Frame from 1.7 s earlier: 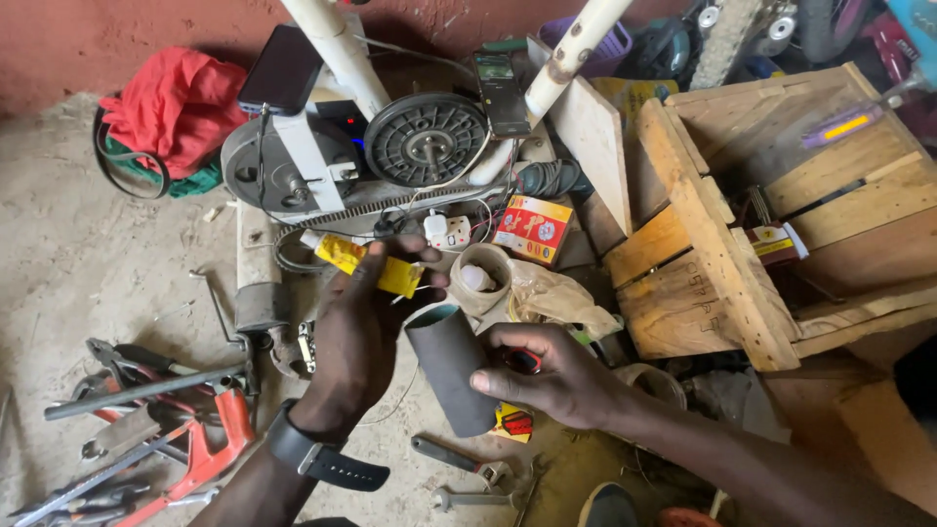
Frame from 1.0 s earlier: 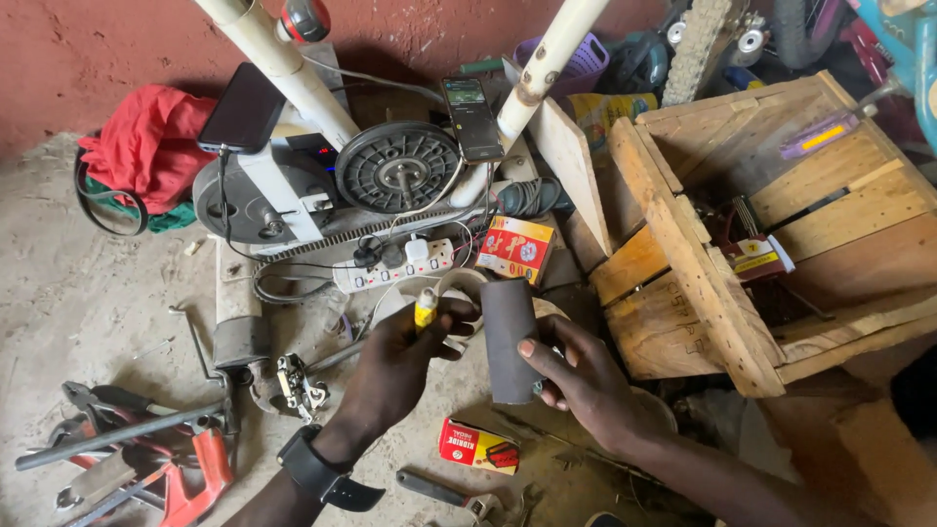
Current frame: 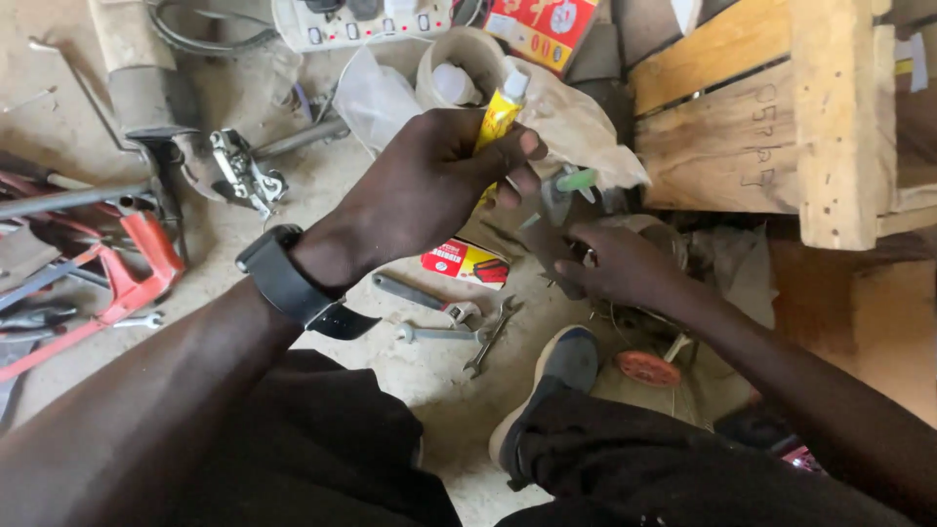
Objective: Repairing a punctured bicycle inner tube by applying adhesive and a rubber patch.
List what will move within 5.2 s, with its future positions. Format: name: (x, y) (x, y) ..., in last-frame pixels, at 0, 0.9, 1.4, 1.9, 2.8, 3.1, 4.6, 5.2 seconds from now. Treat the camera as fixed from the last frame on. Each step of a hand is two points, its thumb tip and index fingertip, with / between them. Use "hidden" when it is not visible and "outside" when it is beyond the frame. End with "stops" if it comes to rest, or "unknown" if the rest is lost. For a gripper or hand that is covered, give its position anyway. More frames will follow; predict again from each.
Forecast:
yellow glue tube: (498, 120) outside hidden hidden hidden hidden hidden hidden
left hand: (530, 134)/(534, 167) outside unknown
right hand: (557, 260)/(565, 231) (441, 94)/(391, 33) unknown

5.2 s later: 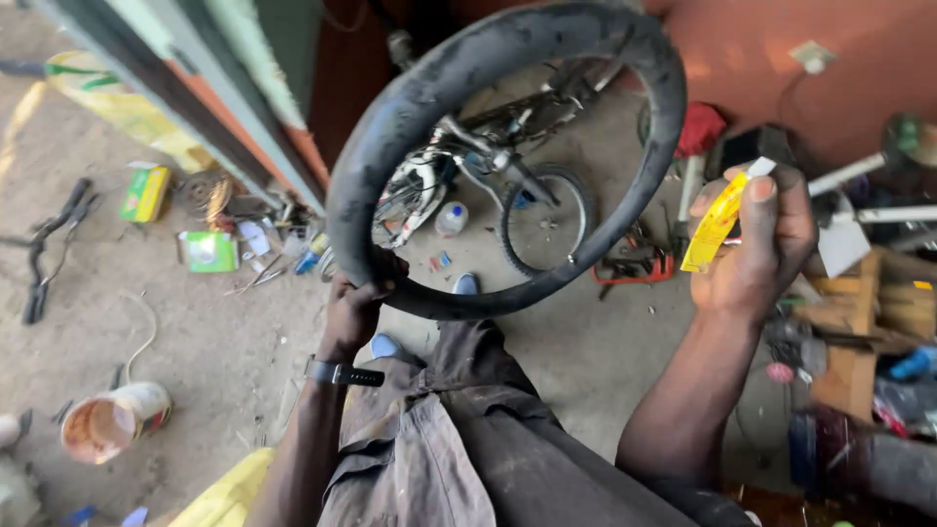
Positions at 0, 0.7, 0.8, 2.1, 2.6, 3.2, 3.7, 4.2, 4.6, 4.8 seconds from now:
yellow glue tube: (720, 217) (642, 216) (619, 207) (360, 351) (311, 394) (266, 383) (128, 415) outside outside outside
inflated black inner tube: (490, 44) (414, 292) (405, 296) (129, 254) (15, 391) outside outside outside outside outside
left hand: (387, 295)/(392, 274) (223, 346)/(193, 288) (196, 365)/(164, 313) (334, 380)/(306, 380) (266, 385)/(254, 396) (240, 401)/(224, 420) (109, 437)/(103, 454) outside outside outside
right hand: (761, 191)/(736, 189) (617, 186)/(628, 196) (586, 181)/(602, 190) (326, 355)/(319, 346) (292, 410)/(277, 405) (231, 376)/(232, 373) (99, 397)/(92, 402) outside outside outside

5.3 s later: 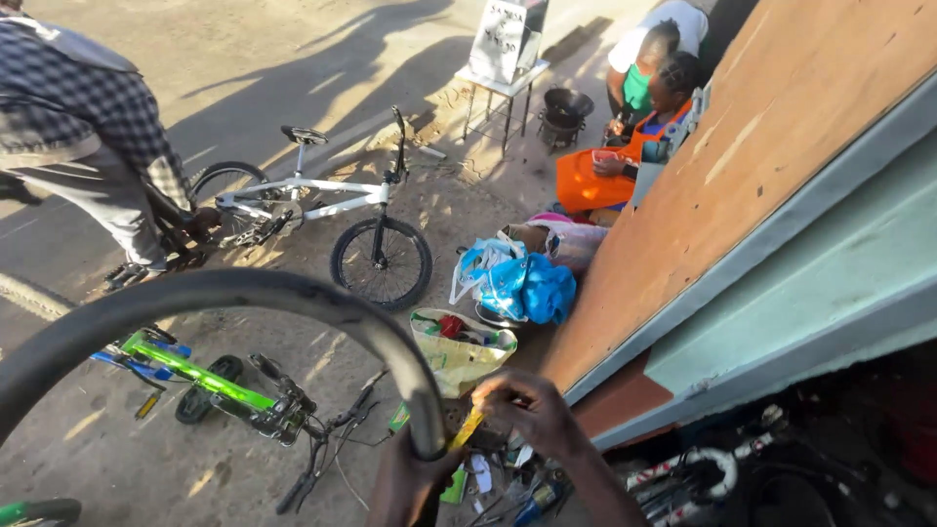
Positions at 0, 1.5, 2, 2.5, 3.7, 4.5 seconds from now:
yellow glue tube: (467, 427) hidden (432, 410) hidden (410, 479) (410, 480)
inflated black inner tube: (322, 300) (79, 400) (51, 426) (102, 436) (364, 359) (377, 351)
left hand: (467, 453)/(450, 437) (390, 509)/(367, 480) (352, 512)/(345, 499) (359, 496)/(343, 481) (404, 515)/(378, 504) (406, 517)/(381, 504)

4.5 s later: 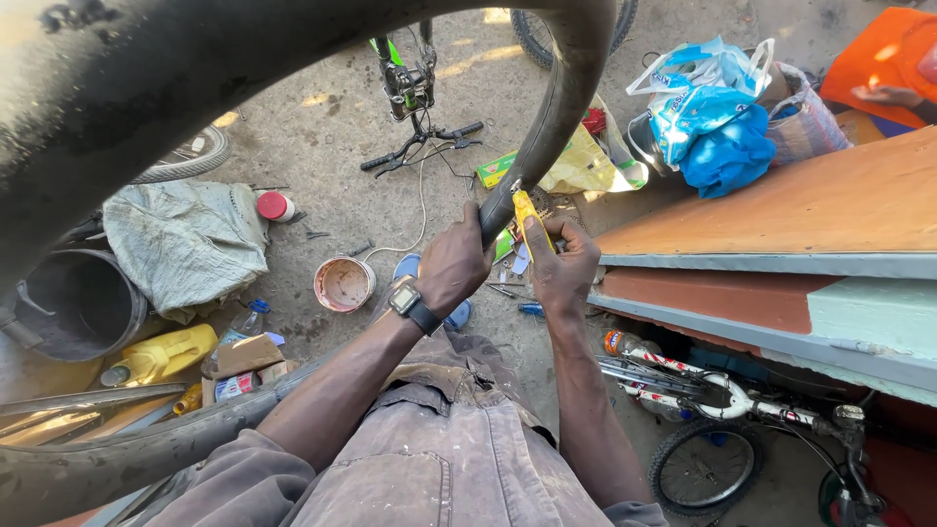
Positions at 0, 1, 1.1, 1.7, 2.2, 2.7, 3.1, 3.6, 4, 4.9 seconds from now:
yellow glue tube: (529, 218) (538, 221) (538, 221) (536, 222) (544, 221) (545, 215) (542, 241) (529, 252) (525, 248) hidden
inflated black inner tube: (575, 66) (580, 63) (581, 64) (590, 63) outside (561, 2) (670, 88) (668, 103) outside outside
left hand: (496, 245)/(479, 219) (503, 249)/(488, 224) (505, 249)/(489, 224) (507, 247)/(491, 221) (512, 246)/(495, 215) (517, 241)/(497, 224) (508, 255)/(489, 229) (520, 257)/(489, 238) (514, 265)/(500, 254) (508, 256)/(471, 240)
right hand: (529, 219)/(530, 230) (541, 220)/(541, 232) (543, 220)/(544, 233) (537, 222)/(538, 233) (554, 222)/(551, 237) (548, 231)/(547, 231) (536, 253)/(541, 241) (524, 264)/(528, 252) (514, 264)/(522, 256) unknown

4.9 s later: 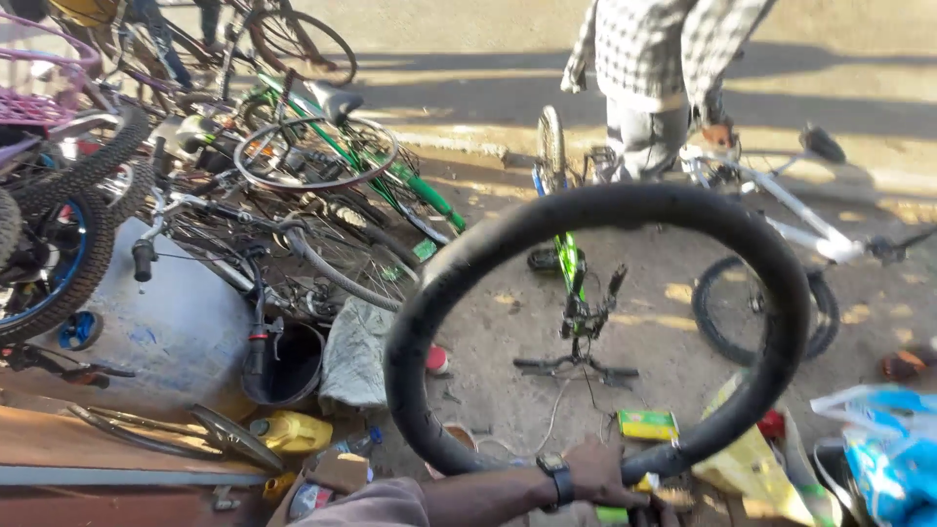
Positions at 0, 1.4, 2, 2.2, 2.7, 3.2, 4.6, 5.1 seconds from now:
inflated black inner tube: (717, 217) (820, 411) (810, 408) (825, 412) (830, 427) (807, 415) (800, 398) (800, 335)
left hand: (651, 506)/(615, 473) outside/(623, 485) outside/(622, 489) outside/(623, 488) outside/(620, 490) outside/(620, 491) (654, 526)/(622, 486) (663, 526)/(628, 487)

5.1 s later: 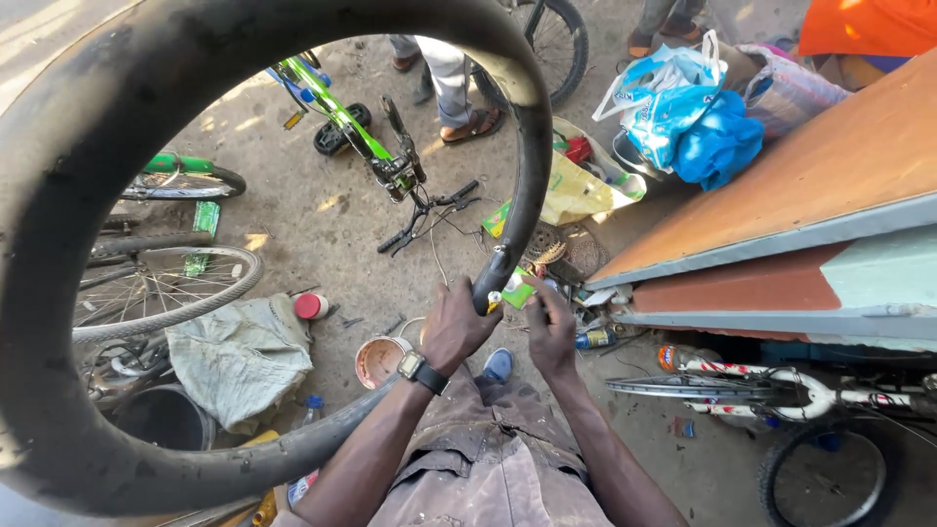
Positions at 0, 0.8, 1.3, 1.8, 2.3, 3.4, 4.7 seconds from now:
yellow glue tube: (493, 302) (517, 293) (518, 285) (515, 285) (517, 289) (507, 296) (468, 280)
inflated black inner tube: (515, 70) (494, 80) (517, 122) (566, 129) (548, 125) (560, 127) (408, 15)
left hand: (511, 308)/(476, 298) (518, 308)/(469, 303) (496, 298)/(461, 289) (494, 304)/(461, 289) (494, 303)/(462, 289) (501, 305)/(468, 289) (499, 284)/(460, 281)
right hand: (528, 298)/(518, 274) (511, 306)/(513, 304) (530, 284)/(524, 301) (525, 282)/(519, 300) (523, 286)/(517, 303) (515, 291)/(509, 310) unknown

